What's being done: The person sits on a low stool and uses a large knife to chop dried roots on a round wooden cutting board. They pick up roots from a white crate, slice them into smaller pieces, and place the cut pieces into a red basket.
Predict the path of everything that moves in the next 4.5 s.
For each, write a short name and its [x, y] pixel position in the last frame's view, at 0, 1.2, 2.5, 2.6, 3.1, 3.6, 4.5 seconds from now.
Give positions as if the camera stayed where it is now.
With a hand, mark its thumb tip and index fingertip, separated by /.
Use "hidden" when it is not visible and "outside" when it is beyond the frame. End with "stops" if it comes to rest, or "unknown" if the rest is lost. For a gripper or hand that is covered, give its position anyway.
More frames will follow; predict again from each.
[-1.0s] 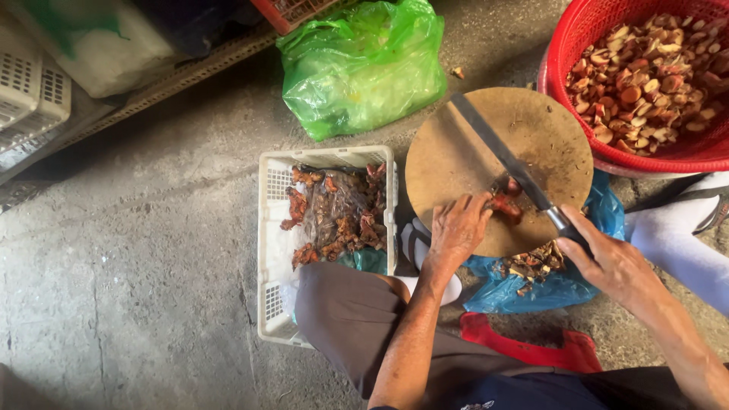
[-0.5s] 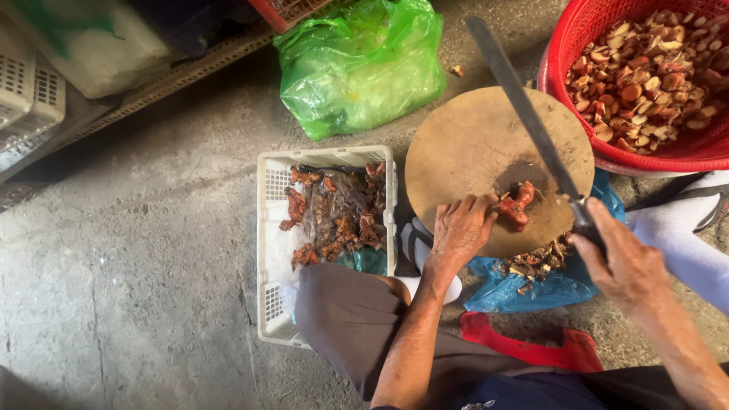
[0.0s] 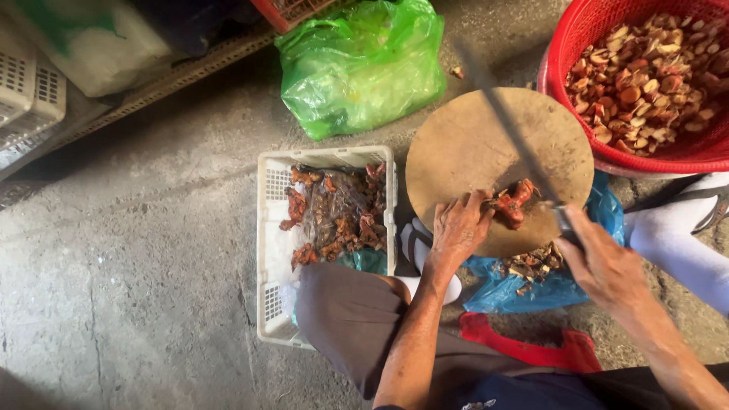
large knife with black handle: [529, 159] [516, 168] [508, 182] [511, 165] [505, 167] [504, 171] [491, 185]
knobby reddish-brown root: [510, 205] [507, 203] [499, 209] [497, 204] [496, 202] [497, 201] [494, 209]
left hand: [490, 214]/[487, 196] [489, 209]/[483, 192] [487, 221]/[478, 209] [486, 220]/[477, 208] [490, 219]/[481, 206] stops
right hand: [558, 243]/[567, 204] [560, 251]/[565, 210] [539, 251]/[549, 212] [544, 252]/[557, 211] [546, 252]/[553, 210] [545, 255]/[553, 214] [533, 254]/[536, 217]

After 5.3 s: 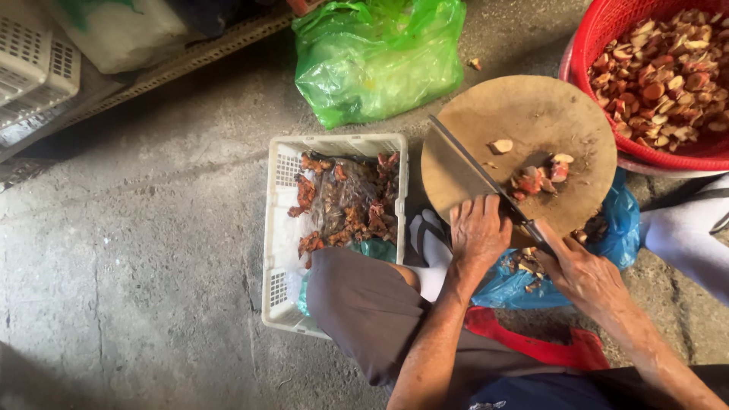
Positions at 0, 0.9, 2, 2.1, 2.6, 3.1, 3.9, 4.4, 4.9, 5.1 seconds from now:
large knife with black handle: [493, 186] [512, 218] [585, 169] [587, 165] [549, 176] [535, 158] [535, 166] [545, 177] [515, 170] [507, 182]
small reddish-brown root: hidden hidden hidden hidden hidden hidden [320, 169] [519, 203] [506, 201] [507, 205]
left hand: [506, 216]/[495, 200] [501, 243]/[512, 238] [536, 255]/[545, 267] [536, 253]/[546, 263] [523, 289]/[530, 277] [296, 190]/[297, 190] [312, 177]/[322, 156] [524, 204]/[513, 201] [499, 206]/[496, 198] [500, 209]/[496, 203]
right hand: [539, 258]/[541, 217] [564, 296]/[567, 252] [619, 254]/[635, 218] [618, 252]/[635, 216] [584, 257]/[590, 228] [513, 226]/[519, 203] [530, 234]/[537, 212] [571, 254]/[587, 218] [551, 259]/[566, 220] [542, 257]/[548, 220]

